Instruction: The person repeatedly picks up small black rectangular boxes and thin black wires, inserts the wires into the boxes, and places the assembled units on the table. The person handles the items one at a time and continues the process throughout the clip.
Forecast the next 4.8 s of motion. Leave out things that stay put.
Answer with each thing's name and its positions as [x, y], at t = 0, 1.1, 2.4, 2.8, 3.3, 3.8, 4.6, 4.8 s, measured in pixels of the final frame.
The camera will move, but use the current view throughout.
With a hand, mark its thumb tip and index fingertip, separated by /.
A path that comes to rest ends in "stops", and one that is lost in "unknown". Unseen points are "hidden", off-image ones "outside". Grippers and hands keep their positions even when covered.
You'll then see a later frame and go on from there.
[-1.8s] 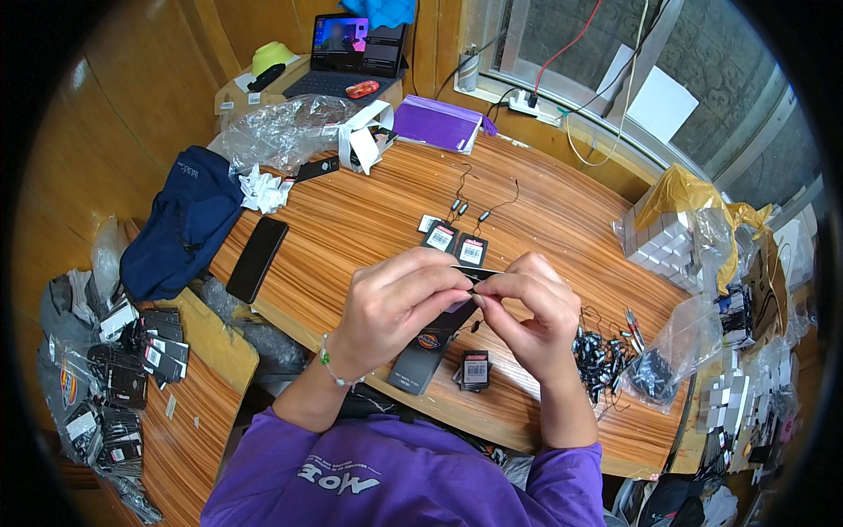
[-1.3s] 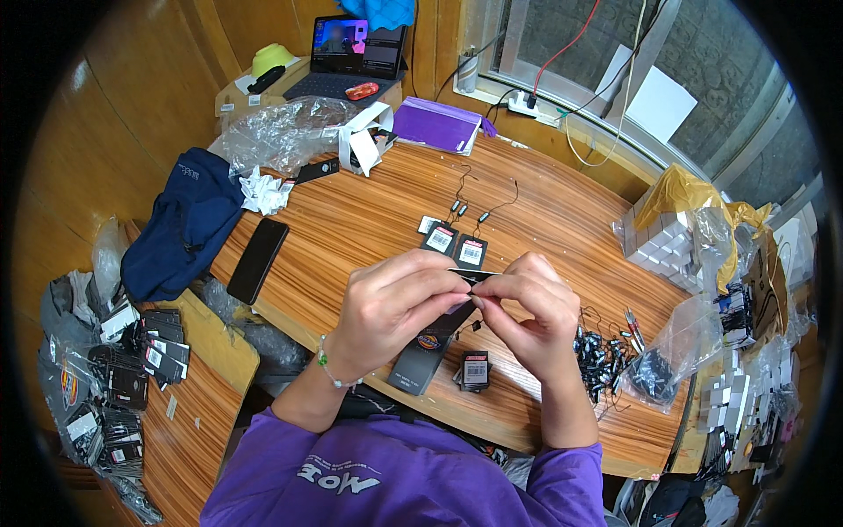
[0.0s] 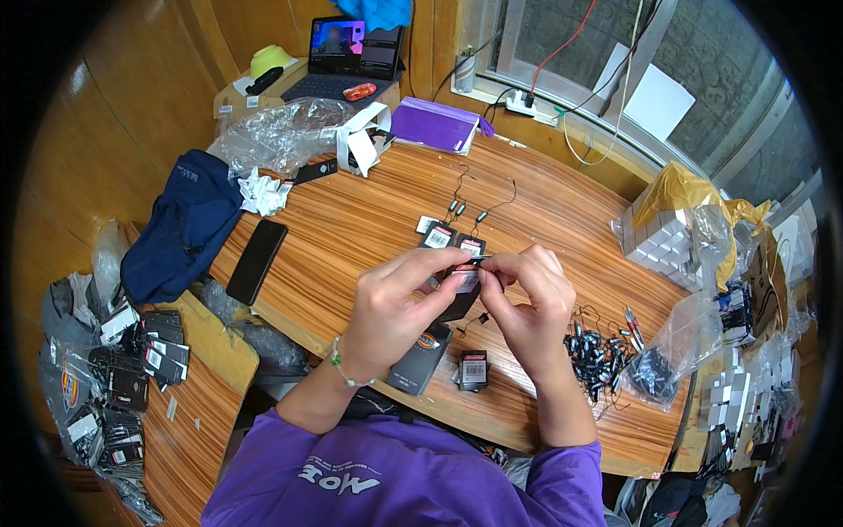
black hang tag with barcode card: [460, 289] [458, 279] [456, 294] [473, 277] [480, 279] [505, 288] [496, 283] [501, 275]
black string with plastic seal: hidden [478, 309] [454, 311] [496, 272] [496, 272] [543, 262] [519, 288] [513, 286]
narrow white-panel tag: hidden hidden hidden hidden hidden [364, 350] [370, 324] [371, 291]
left hand: [459, 280]/[465, 251] [462, 280]/[467, 256] [453, 289]/[471, 278] [459, 298]/[474, 289] [462, 285]/[473, 275] [454, 286]/[462, 252] [374, 312]/[365, 309] [378, 285]/[368, 282]

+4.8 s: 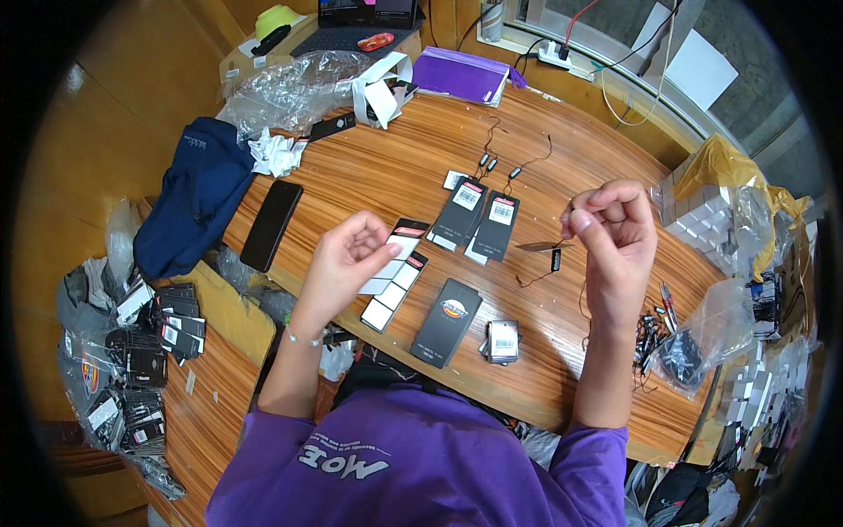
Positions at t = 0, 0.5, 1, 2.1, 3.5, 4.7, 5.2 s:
black hang tag with barcode card: [543, 245] [510, 271] [517, 294] [521, 270] [506, 267] [540, 267] [533, 233]
black string with plastic seal: [556, 258] [532, 276] [542, 281] [541, 241] [538, 236] [551, 261] [552, 230]
narrow white-panel tag: [393, 257] [503, 241] [500, 246] [539, 235] [510, 235] [543, 264] [524, 237]
left hand: [401, 249]/[390, 245] [496, 249]/[511, 211] [505, 253]/[525, 225] [509, 255]/[533, 222] [485, 239]/[503, 228] [524, 279]/[523, 260] [492, 249]/[493, 230]
right hand: [580, 215]/[599, 203] [541, 238]/[555, 229] [542, 236]/[556, 223] [539, 225]/[556, 203] [592, 211]/[583, 207] [633, 213]/[612, 211] [665, 208]/[648, 210]

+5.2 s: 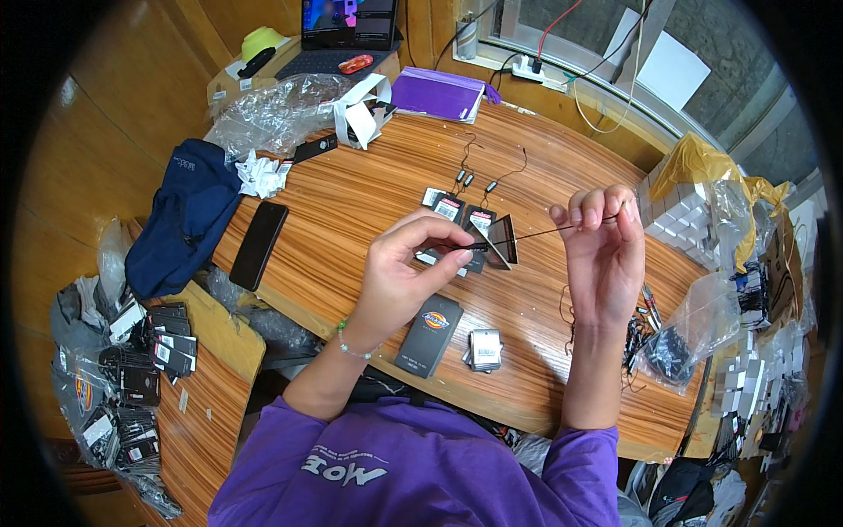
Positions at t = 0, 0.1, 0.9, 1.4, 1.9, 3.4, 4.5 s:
black hang tag with barcode card: [502, 241] [491, 257] [493, 295] [492, 284] [485, 291] [508, 300] [494, 288]
black string with plastic seal: [520, 237] [524, 237] [490, 243] [497, 253] [502, 261] [490, 258] [493, 251]
left hand: [466, 259]/[465, 241] [463, 259]/[462, 239] [475, 252]/[483, 227] [482, 255]/[489, 241] [492, 260]/[490, 254] [486, 252]/[482, 245] [482, 250]/[486, 241]
right hand: [628, 207]/[612, 211] [619, 210]/[606, 208] [524, 249]/[529, 230] [521, 258]/[533, 239] [512, 270]/[524, 238] [495, 268]/[505, 259] [503, 263]/[507, 255]

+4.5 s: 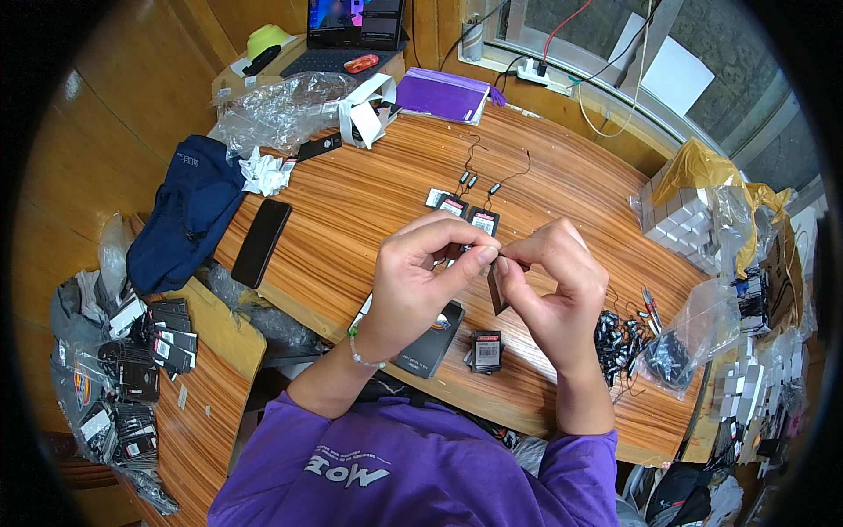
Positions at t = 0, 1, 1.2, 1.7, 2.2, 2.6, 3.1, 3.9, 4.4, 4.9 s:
black hang tag with barcode card: [498, 290] [486, 283] [485, 282] [482, 284] [483, 284] [486, 291] [478, 302] [480, 312] [480, 286] [481, 276]
black string with plastic seal: [498, 253] [490, 247] [489, 246] [488, 248] [487, 250] [487, 258] [489, 278] [482, 292] [484, 256] [482, 246]
left hand: [487, 252]/[491, 242] [472, 244]/[484, 228] [473, 245]/[482, 226] [472, 246]/[480, 231] [471, 250]/[479, 234] [472, 256]/[481, 243] [475, 268]/[483, 259] [476, 281]/[486, 274] [472, 253]/[480, 239] [474, 235]/[481, 228]
right hand: [507, 265]/[512, 257] [505, 263]/[512, 256] [502, 264]/[509, 253] [500, 266]/[507, 255] [502, 266]/[508, 255] [506, 270]/[514, 262] [499, 291]/[510, 277] [487, 302]/[495, 289] [495, 259]/[486, 251] [491, 250]/[482, 248]

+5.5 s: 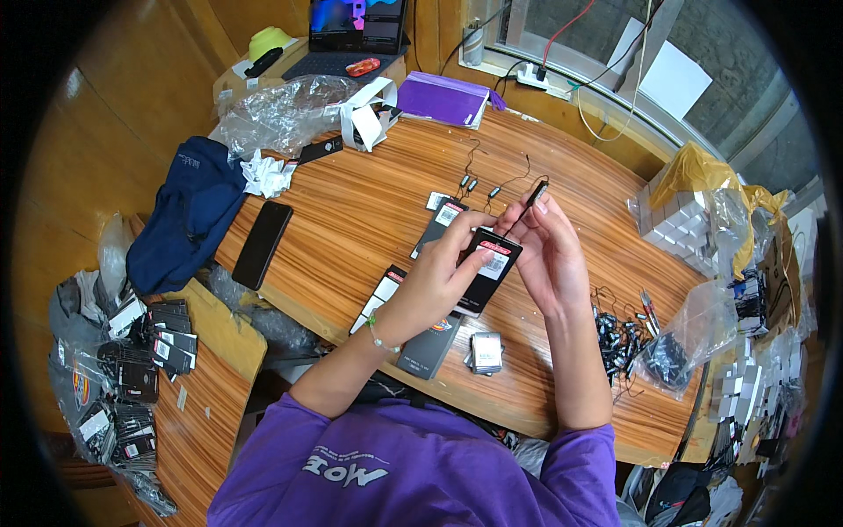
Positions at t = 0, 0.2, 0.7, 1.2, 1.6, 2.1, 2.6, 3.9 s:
black hang tag with barcode card: [483, 271] [454, 249] [469, 234] [475, 243] stops
black string with plastic seal: [536, 194] [523, 221] [510, 167] [506, 182] [499, 194] stops
black logo hang tag: [429, 345] [429, 345] [429, 345] [429, 345] [429, 345] [429, 345] [431, 337] [450, 344]
small black barcode tag: [487, 350] [487, 350] [487, 350] [487, 350] [487, 350] [487, 350] [487, 349] [455, 328]
left hand: [488, 250]/[491, 226] [464, 224]/[468, 202] [480, 209]/[482, 198] [485, 224]/[482, 208] [408, 238]/[404, 214] [442, 215]/[433, 180] [433, 337]/[447, 291] [446, 323]/[455, 297]
right hand: [542, 200]/[529, 196] [568, 184]/[551, 171] [549, 100]/[532, 101] [526, 121]/[512, 121] [512, 139]/[505, 137] [509, 205]/[509, 201] [495, 355]/[504, 329] [629, 344]/[631, 337]

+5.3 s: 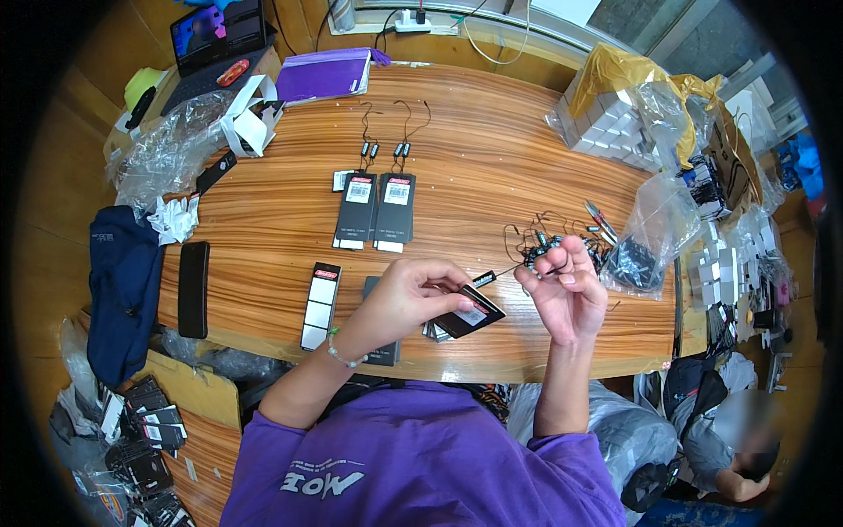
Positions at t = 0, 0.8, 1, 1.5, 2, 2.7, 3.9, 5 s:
black logo hang tag: [470, 316] [453, 263] [446, 269] [455, 255] [461, 254] [467, 253] [418, 233] [422, 276]
small black barcode tag: [472, 310] [450, 261] [446, 266] hidden hidden hidden hidden hidden
black string with plastic seal: [485, 279] [485, 268] [461, 269] [448, 281] [456, 291] [447, 283] [429, 207] [403, 198]
narrow white-panel tag: [320, 306] [320, 306] [320, 306] [320, 306] [320, 306] [320, 306] [315, 303] [371, 199]
left hand: [467, 303]/[469, 290] [443, 267]/[442, 252] [442, 266]/[440, 254] [447, 267]/[447, 257] [452, 276]/[452, 265] [449, 266]/[450, 254] [311, 291]/[310, 260] [381, 211]/[378, 188]
right hand: [575, 272]/[568, 241] [483, 277]/[490, 276] [466, 275]/[474, 275] [466, 269]/[475, 270] [465, 261]/[464, 263] [463, 258]/[465, 250] [475, 157]/[467, 130] [408, 197]/[414, 173]

